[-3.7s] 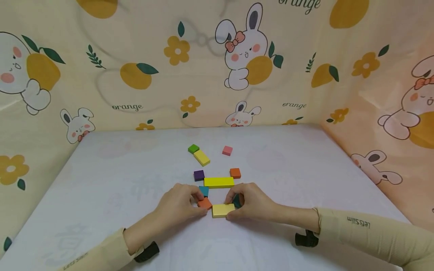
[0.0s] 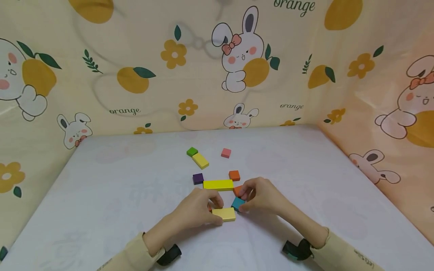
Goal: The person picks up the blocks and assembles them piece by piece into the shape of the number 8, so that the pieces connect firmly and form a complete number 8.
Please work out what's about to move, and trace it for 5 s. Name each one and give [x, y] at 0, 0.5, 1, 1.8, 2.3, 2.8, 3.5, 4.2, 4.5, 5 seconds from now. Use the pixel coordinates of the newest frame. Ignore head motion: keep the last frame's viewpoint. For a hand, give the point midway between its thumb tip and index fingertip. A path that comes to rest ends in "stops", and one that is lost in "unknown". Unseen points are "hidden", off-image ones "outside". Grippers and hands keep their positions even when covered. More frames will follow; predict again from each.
left hand: [227, 215] [227, 215] [228, 215] [228, 215] [228, 215] [227, 215] [227, 215] [227, 215] [226, 210] [195, 166]
right hand: [243, 203] [243, 205] [244, 206] [248, 191] stops

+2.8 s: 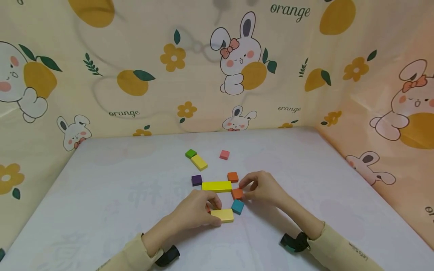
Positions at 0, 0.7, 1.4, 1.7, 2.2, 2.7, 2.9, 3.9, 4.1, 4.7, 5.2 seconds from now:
green square block: [191, 154] [191, 154] [191, 154] [191, 154] [191, 154] [191, 154] [192, 154] [188, 147] [199, 145] [224, 161] [223, 166]
left hand: [226, 216] [226, 216] [225, 216] [225, 211] [194, 168] [190, 151] [193, 150] [191, 147] [200, 146] [227, 160] [225, 162]

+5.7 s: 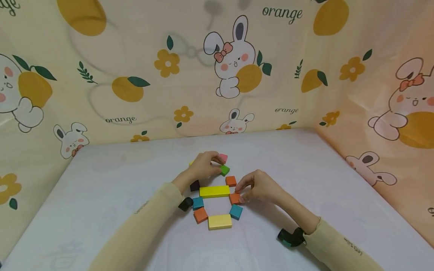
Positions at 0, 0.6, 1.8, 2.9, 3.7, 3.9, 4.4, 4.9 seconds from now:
pale yellow rectangular block: [195, 166] [195, 166] [198, 167] [197, 166] [207, 164] [209, 166] stops
left hand: [227, 166] [229, 168] [207, 160] [201, 164] [210, 163] [213, 165] [215, 168] [216, 168]

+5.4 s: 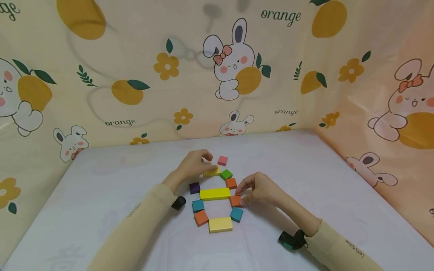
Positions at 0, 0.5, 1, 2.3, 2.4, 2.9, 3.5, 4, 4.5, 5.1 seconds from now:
pink square block: [222, 160] [222, 160] [222, 161] [219, 160] [217, 159] [200, 156] [193, 171] [194, 178] stops
left hand: [219, 163] [223, 158] [222, 158] [223, 158] [221, 156] [204, 156] [195, 170] [196, 175] stops

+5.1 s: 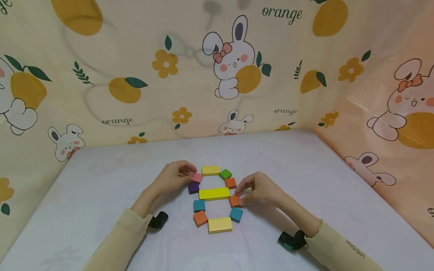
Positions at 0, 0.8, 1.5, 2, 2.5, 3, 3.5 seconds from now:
left hand: [199, 174] [197, 184] [198, 185] [200, 185] [199, 183] [202, 182] [195, 181]

